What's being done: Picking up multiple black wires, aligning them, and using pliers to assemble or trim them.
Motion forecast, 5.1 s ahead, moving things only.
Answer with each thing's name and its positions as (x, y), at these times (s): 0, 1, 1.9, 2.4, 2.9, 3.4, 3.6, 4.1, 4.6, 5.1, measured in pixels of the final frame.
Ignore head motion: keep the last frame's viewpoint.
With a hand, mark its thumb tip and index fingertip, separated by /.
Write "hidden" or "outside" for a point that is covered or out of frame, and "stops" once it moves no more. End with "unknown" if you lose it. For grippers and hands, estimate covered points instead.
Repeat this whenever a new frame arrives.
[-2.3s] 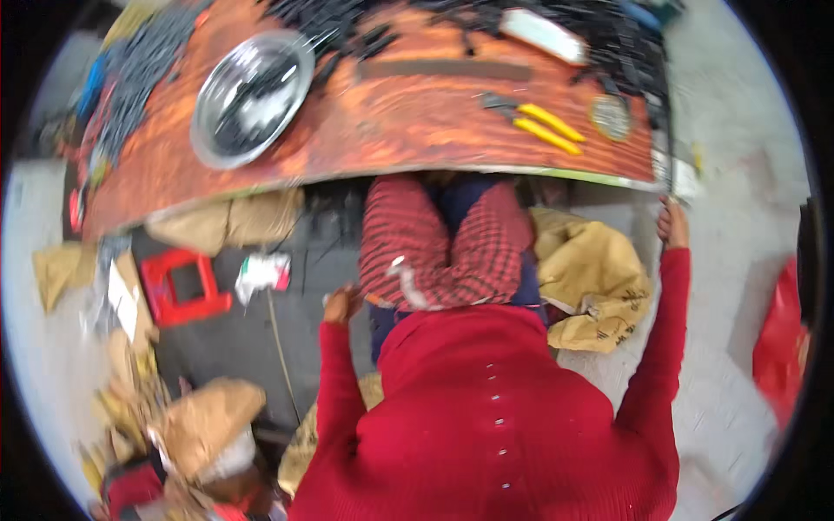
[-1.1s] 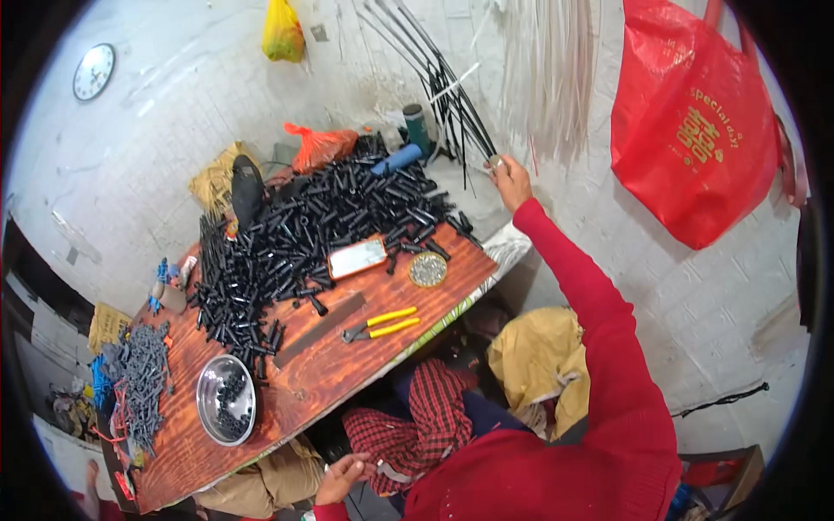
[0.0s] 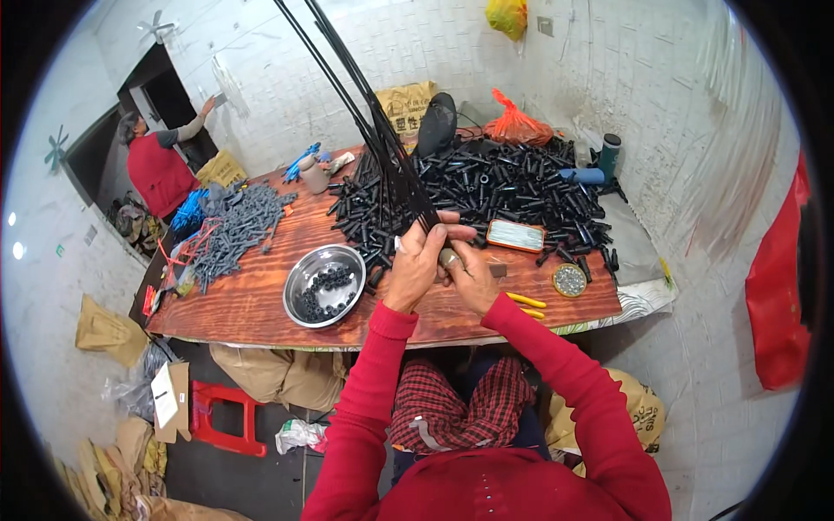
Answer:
bundle of long black wire ribs: (401, 176) (415, 231) (418, 231) (422, 235) (429, 235) (425, 230) (419, 214) (419, 215) (435, 239) (439, 248)
left hand: (442, 225)/(456, 217) (423, 235)/(435, 226) (433, 240)/(433, 223) (430, 241)/(434, 224) (432, 238)/(434, 223) (430, 231)/(434, 220) (434, 233)/(444, 226) (447, 243)/(450, 230) (457, 258)/(459, 251) (460, 263)/(462, 255)
right hand: (447, 254)/(436, 252) (473, 300)/(458, 300) (481, 299)/(464, 292) (486, 295)/(470, 290) (491, 291)/(475, 284) (495, 297)/(481, 279) (500, 300)/(493, 276) (496, 317)/(494, 290) (487, 299)/(480, 285) (493, 296)/(477, 289)

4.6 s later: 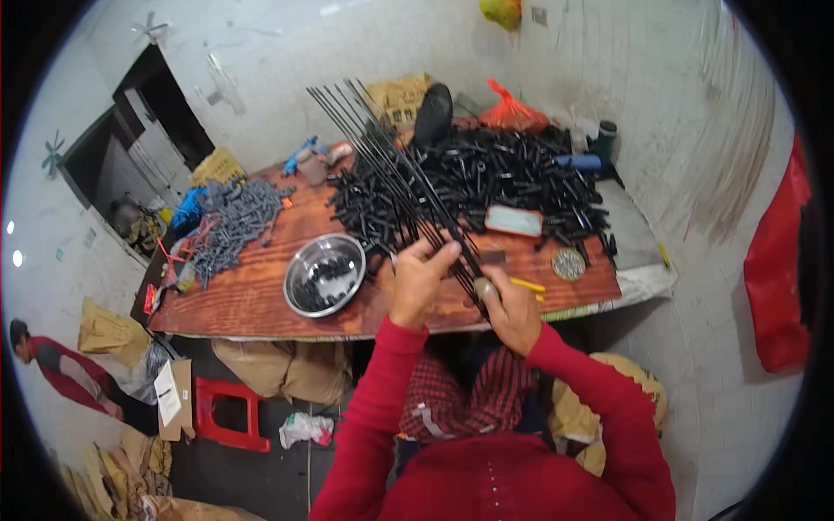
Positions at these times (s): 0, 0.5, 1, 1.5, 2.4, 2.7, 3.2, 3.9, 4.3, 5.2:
bundle of long black wire ribs: (433, 228) (437, 237) (440, 238) (440, 239) (442, 240) (442, 243) stops
left hand: (455, 246)/(457, 239) (458, 252)/(460, 243) (461, 252)/(459, 239) (459, 254)/(460, 244) (435, 236)/(444, 225) (436, 238)/(448, 225) (439, 242)/(451, 232) (443, 245)/(452, 231) stops
right hand: (486, 287)/(479, 273) (492, 283)/(475, 277) (490, 289)/(483, 278) (490, 284)/(484, 282) (493, 292)/(491, 286) (494, 295)/(491, 289) stops

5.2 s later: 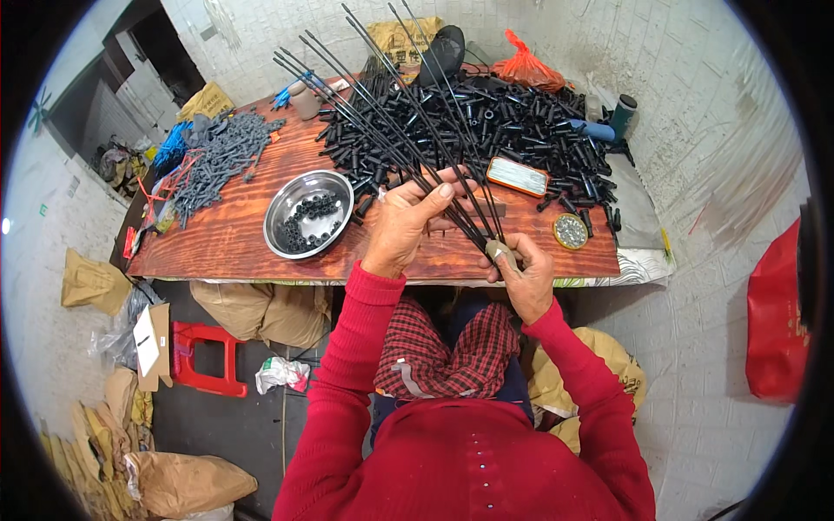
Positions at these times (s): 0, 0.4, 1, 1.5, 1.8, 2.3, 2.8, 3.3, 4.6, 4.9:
bundle of long black wire ribs: (446, 186) (447, 187) (449, 187) (450, 187) (447, 189) (449, 188) (450, 192) (456, 186) (438, 203) (440, 211)
single thin black wire rib: hidden hidden hidden hidden hidden hidden hidden (660, 205) (643, 204) (643, 204)
left hand: (447, 186)/(457, 172) (447, 187)/(458, 172) (447, 188)/(458, 173) (449, 187)/(458, 172) (452, 188)/(458, 176) (457, 187)/(461, 180) (461, 188)/(465, 183) (464, 184)/(468, 178) (460, 210)/(464, 201) (451, 209)/(461, 204)
right hand: (497, 250)/(492, 245) (498, 250)/(492, 246) (497, 251)/(493, 249) (495, 250)/(493, 250) (493, 256)/(494, 248) (489, 255)/(496, 246) (542, 236)/(530, 234) (667, 249)/(670, 246) (479, 258)/(469, 266) (478, 253)/(469, 268)

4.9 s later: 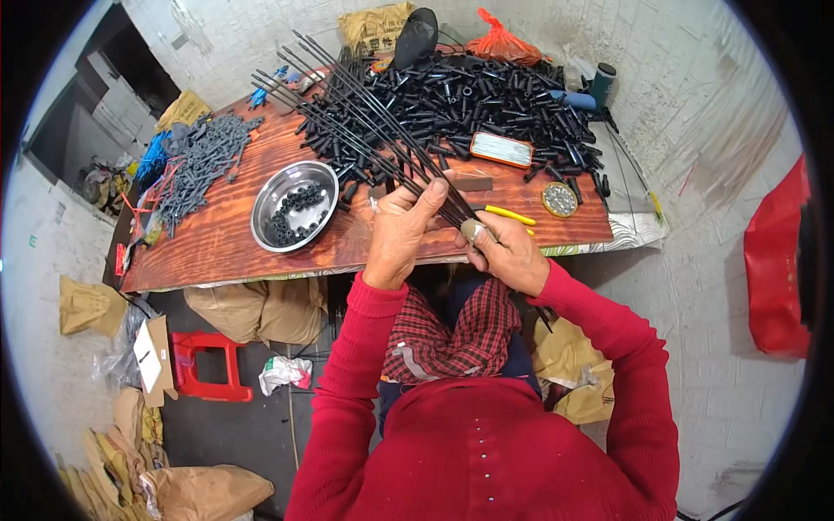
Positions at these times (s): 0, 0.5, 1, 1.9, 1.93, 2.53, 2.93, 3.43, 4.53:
bundle of long black wire ribs: (427, 186) (440, 183) (433, 209) (454, 220) (454, 221) (455, 225) (455, 228) (456, 228) (450, 208)
left hand: (438, 182)/(448, 178) (400, 195)/(404, 193) (385, 141)/(416, 132) (436, 204)/(461, 187) (435, 204)/(461, 187) (436, 206)/(458, 192) (436, 206)/(457, 188) (435, 210)/(458, 188) (469, 258)/(474, 200)
right hand: (470, 225)/(462, 242) (484, 223)/(472, 238) (492, 254)/(481, 279) (479, 245)/(465, 266) (478, 245)/(464, 265) (478, 235)/(459, 254) (478, 234)/(458, 255) (479, 234)/(459, 255) (471, 225)/(457, 246)

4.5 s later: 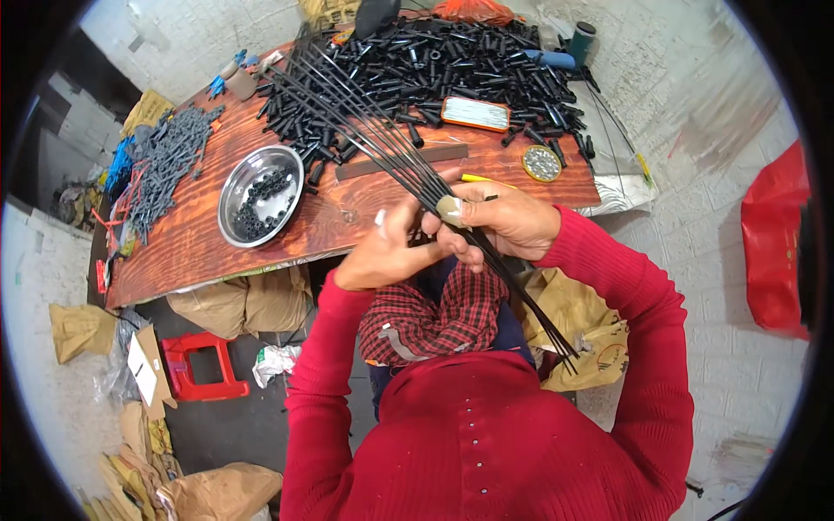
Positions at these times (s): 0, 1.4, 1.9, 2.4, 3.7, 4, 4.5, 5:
bundle of long black wire ribs: (424, 185) (399, 188) (388, 196) (401, 187) (387, 227) (393, 231) (401, 236) (404, 233)
left hand: (449, 238)/(450, 173) (389, 160)/(406, 145) (379, 138)/(392, 135) (386, 133)/(393, 123) (400, 147)/(416, 137) (387, 159)/(415, 146) (407, 250)/(426, 194) (428, 243)/(402, 184)
right hand: (448, 203)/(434, 227) (416, 203)/(405, 214) (408, 232)/(395, 237) (429, 218)/(414, 216) (417, 271)/(414, 270) (418, 270)/(413, 270) (418, 271)/(413, 271) (422, 270)/(424, 260)

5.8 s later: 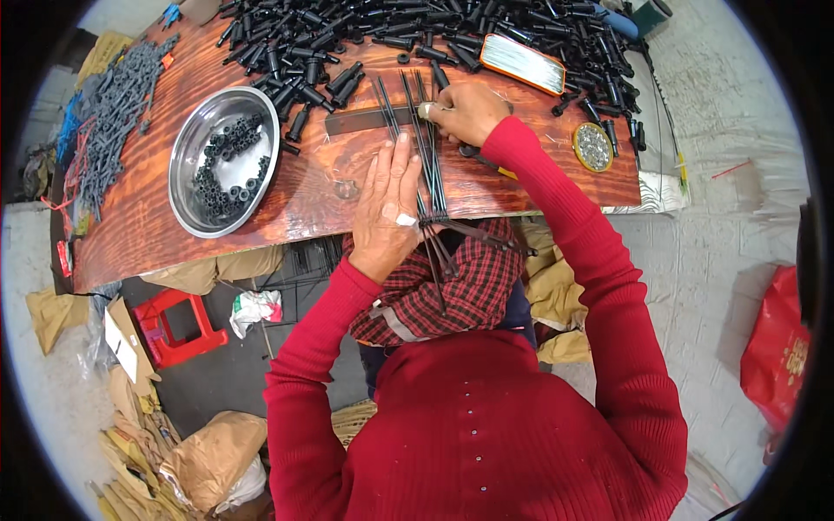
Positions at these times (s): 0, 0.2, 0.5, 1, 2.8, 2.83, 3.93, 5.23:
bundle of long black wire ribs: (430, 202) (430, 203) (431, 203) (432, 202) (427, 160) (425, 165) (434, 170) (454, 188)
left hand: (432, 219)/(416, 157) (433, 223)/(416, 155) (434, 225)/(416, 150) (430, 217)/(421, 150) (427, 231)/(424, 166) (423, 220)/(425, 173) (438, 202)/(442, 186) (431, 197)/(437, 180)
right hand: (423, 111)/(445, 118) (422, 101)/(430, 111) (400, 107)/(412, 100) (456, 162)/(447, 139) (420, 220)/(414, 192) (418, 219)/(414, 192) (421, 229)/(430, 191) (527, 64)/(522, 61)

